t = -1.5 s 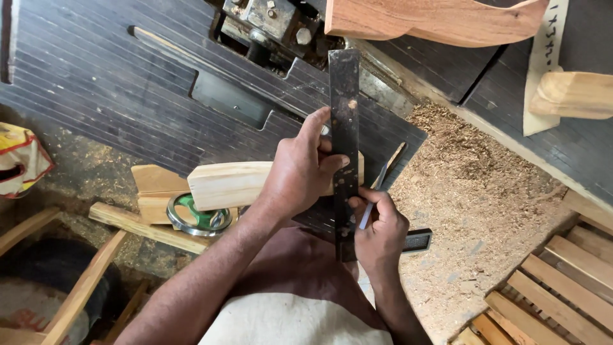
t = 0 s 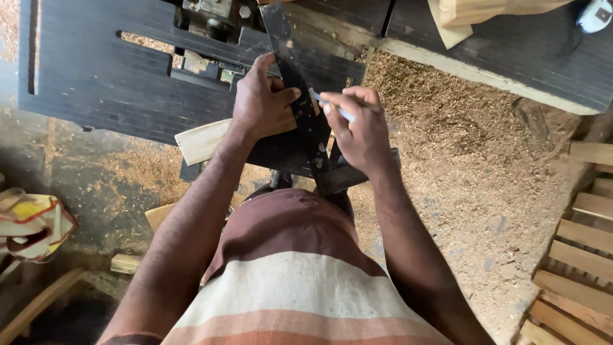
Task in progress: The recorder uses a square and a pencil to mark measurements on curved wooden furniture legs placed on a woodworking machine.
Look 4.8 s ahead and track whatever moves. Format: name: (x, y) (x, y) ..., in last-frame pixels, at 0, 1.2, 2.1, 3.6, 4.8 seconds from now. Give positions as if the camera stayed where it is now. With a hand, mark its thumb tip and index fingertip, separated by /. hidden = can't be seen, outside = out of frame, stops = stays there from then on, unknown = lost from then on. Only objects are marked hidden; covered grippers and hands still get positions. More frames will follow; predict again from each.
black metal try square: (305, 110) (459, 92) (485, 136) (302, 119) (304, 115)
light purple pencil: (332, 106) (456, 166) (483, 190) (324, 169) (322, 156)
pale curved wooden leg: (244, 129) (277, 112) (504, 6) stops
reddish curved wooden leg: outside outside outside (249, 147) (245, 137)
left hand: (297, 93)/(276, 57) (313, 127)/(317, 84) (316, 25)/outside (301, 113)/(274, 66) (299, 113)/(276, 67)
right hand: (328, 110)/(326, 99) (419, 165)/(443, 149) (455, 188)/(474, 177) (304, 180)/(328, 156) (320, 154)/(323, 144)

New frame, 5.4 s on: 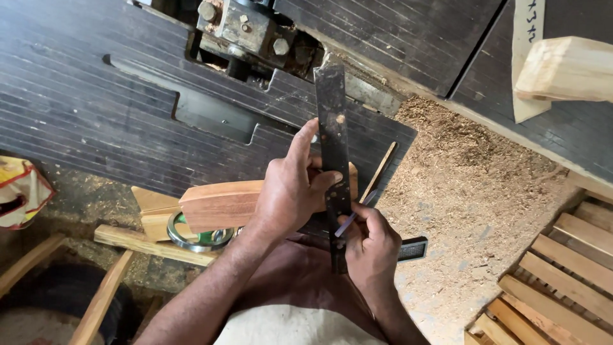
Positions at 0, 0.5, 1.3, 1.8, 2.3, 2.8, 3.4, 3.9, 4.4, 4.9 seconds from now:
black metal try square: (335, 172) (336, 175) (328, 183) (328, 183) (326, 181) (339, 179) (524, 235) (527, 249) (488, 234) (399, 210)
light purple pencil: (349, 221) (350, 223) (403, 238) (372, 242) (363, 227) (353, 227) (500, 290) (508, 294) (474, 285) (400, 262)
reddish curved wooden leg: (266, 199) (266, 201) (260, 201) (257, 203) (256, 201) (258, 208) outside (584, 17) stops
reddish curved wooden leg with a dark knot: outside outside outside outside outside outside outside outside (339, 48) (282, 195)
left hand: (334, 176)/(313, 117) (335, 180)/(314, 120) (328, 178)/(309, 122) (327, 177)/(308, 122) (328, 177)/(307, 121) (331, 191)/(313, 134) (543, 30)/outside outside (318, 81)/(324, 25) (271, 218)/(272, 178)
right hand: (346, 218)/(351, 207) (346, 220)/(351, 210) (395, 244)/(395, 222) (369, 240)/(366, 227) (359, 229)/(357, 213) (326, 235)/(357, 211) (468, 276)/(489, 262) (482, 282)/(501, 270) (441, 279)/(463, 262) (368, 265)/(397, 241)

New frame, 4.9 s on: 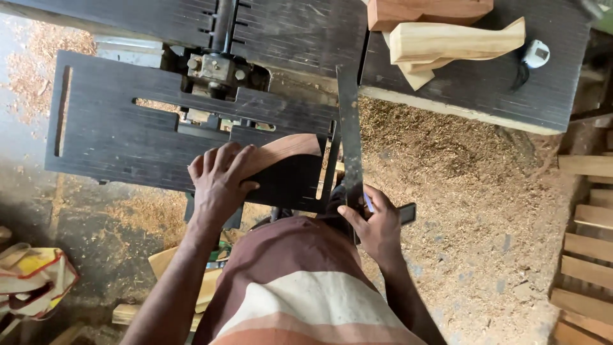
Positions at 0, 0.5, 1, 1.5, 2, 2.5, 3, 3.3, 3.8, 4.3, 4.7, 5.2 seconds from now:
black metal try square: (352, 158) (361, 168) (329, 159) (288, 150) stops
light purple pencil: (369, 202) (375, 216) (348, 203) (303, 191) (306, 190) (311, 182) stops
reddish curved wooden leg with a dark knot: (259, 157) (245, 149) (250, 160) (236, 173) (234, 171) (236, 172) (235, 172) (234, 171) (234, 165) stops
left hand: (257, 185)/(249, 147) (252, 167)/(251, 128) (251, 158)/(253, 144) (286, 146)/(267, 105) (290, 144)/(272, 103) (290, 147)/(273, 106) (289, 145)/(272, 105) (290, 144)/(271, 106) (289, 150)/(273, 110) stops
right hand: (342, 208)/(362, 188) (345, 219)/(371, 197) (323, 213)/(348, 190) (288, 203)/(307, 177) (288, 200)/(310, 176) (298, 180)/(306, 167) stops

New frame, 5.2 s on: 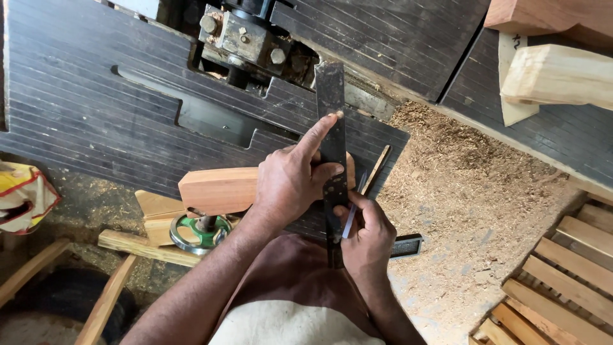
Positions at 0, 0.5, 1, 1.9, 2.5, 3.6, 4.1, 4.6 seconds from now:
black metal try square: (334, 168) (337, 174) (340, 197) (339, 201) (449, 226) outside outside outside
light purple pencil: (352, 212) (354, 213) (416, 225) (371, 197) (435, 247) outside outside outside
reddish curved wooden leg with a dark knot: (263, 185) (265, 187) (261, 186) (261, 185) (270, 194) (611, 7) stops
left hand: (340, 172)/(331, 112) (341, 173)/(333, 113) (339, 172)/(333, 115) (340, 173)/(332, 115) (319, 202)/(309, 144) outside (400, 224)/(385, 207) (389, 255)/(372, 244)
right hand: (339, 206)/(349, 194) (341, 208)/(351, 195) (406, 219)/(409, 201) (369, 205)/(367, 186) (405, 244)/(423, 225) outside outside outside

